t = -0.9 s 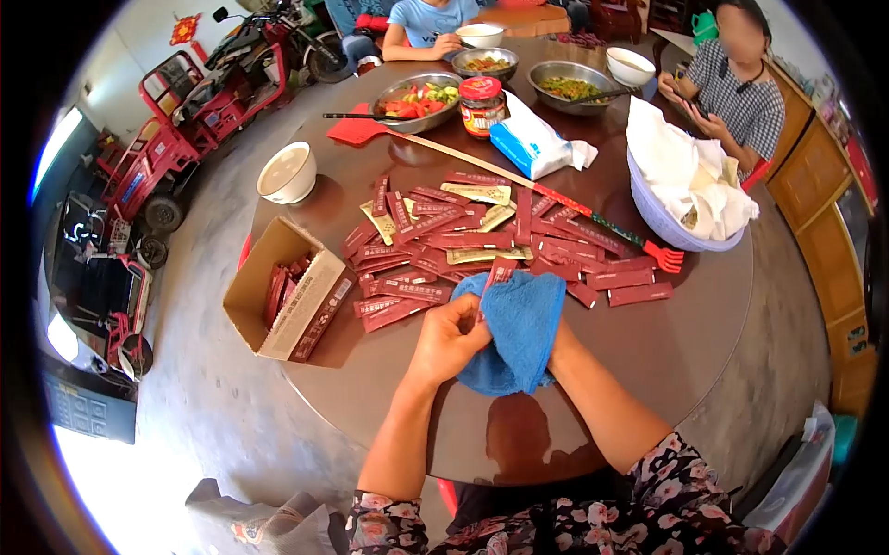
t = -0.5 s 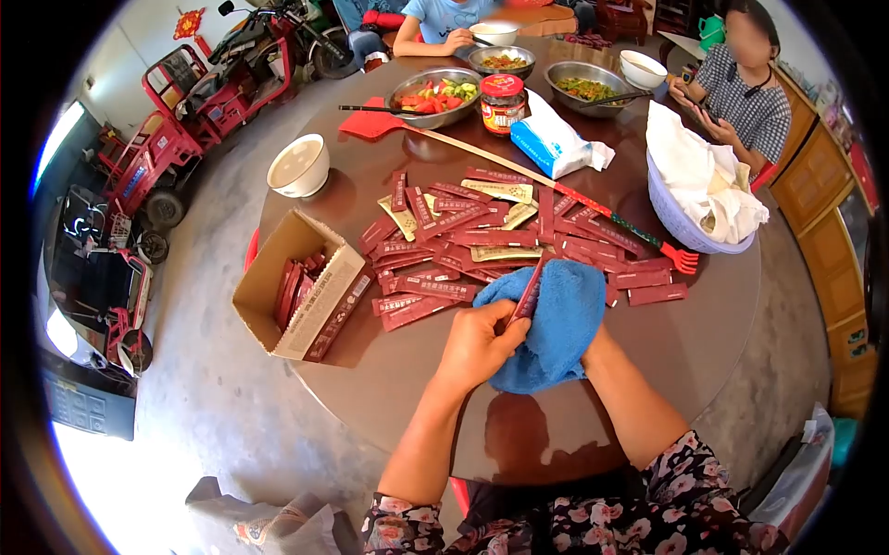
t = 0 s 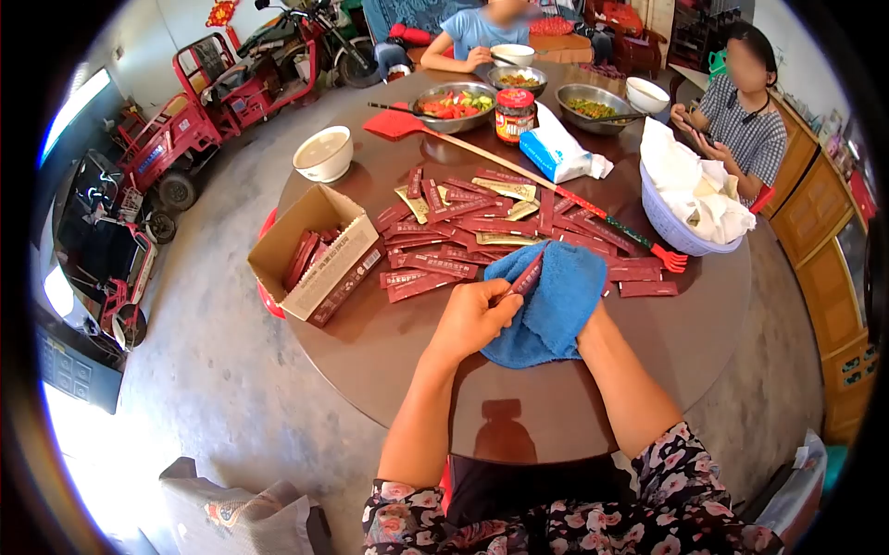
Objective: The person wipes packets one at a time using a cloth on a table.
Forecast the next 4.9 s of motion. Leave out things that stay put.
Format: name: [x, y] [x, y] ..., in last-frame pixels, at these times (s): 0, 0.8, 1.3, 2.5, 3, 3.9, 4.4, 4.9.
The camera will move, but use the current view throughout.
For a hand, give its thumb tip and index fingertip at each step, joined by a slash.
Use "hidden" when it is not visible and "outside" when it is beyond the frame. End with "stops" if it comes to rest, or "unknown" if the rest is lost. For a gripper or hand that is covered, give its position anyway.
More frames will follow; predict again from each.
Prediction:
blue cloth: [549, 305] [554, 313] [534, 314] [529, 313] [511, 350] [531, 335] [541, 327] [560, 335]
dark red stick packet: [525, 280] [518, 294] [510, 272] [519, 249] [452, 323] hidden hidden hidden
left hand: [518, 300]/[509, 313] [512, 315]/[517, 320] [499, 309]/[506, 314] [479, 306]/[488, 310] [425, 296]/[445, 300] [332, 234]/[319, 205] [429, 266]/[433, 253] [436, 273]/[432, 252]
right hand: [526, 273]/[517, 280] [528, 291]/[519, 295] [509, 298]/[502, 298] [497, 293]/[510, 286] [481, 341]/[487, 329] [507, 309]/[512, 326] [519, 325]/[523, 314] [539, 360]/[558, 333]

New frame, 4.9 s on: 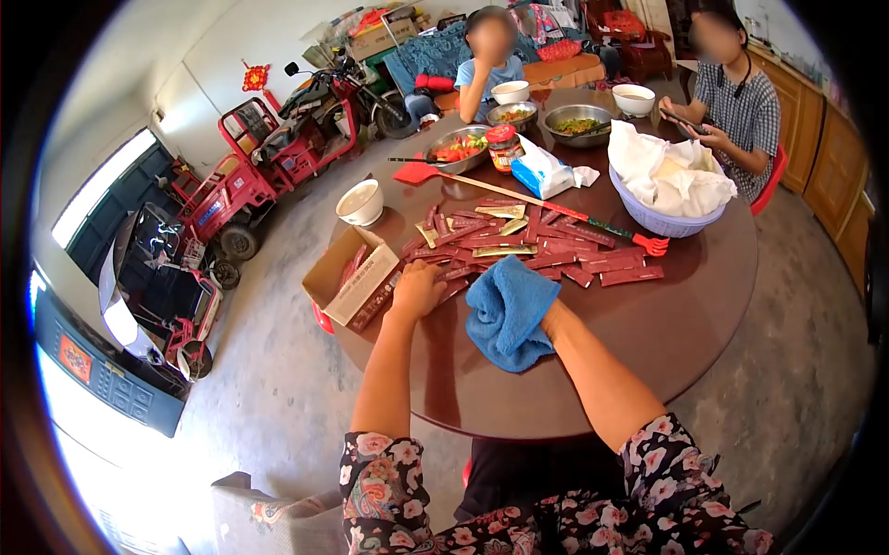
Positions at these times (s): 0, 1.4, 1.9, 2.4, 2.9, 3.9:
blue cloth: [510, 312] [512, 314] [536, 293] [539, 294] [518, 302] [501, 332]
dark red stick packet: hidden [499, 261] [502, 301] [504, 295] [501, 259] [452, 310]
left hand: [442, 285]/[438, 269] [482, 302]/[487, 302] [496, 305]/[497, 312] [492, 304]/[495, 312] [489, 301]/[494, 308] [428, 296]/[444, 296]
right hand: [494, 333]/[506, 310] [484, 306]/[485, 308] [507, 282]/[502, 280] [510, 278]/[505, 278] [499, 297]/[501, 298] [479, 320]/[479, 323]

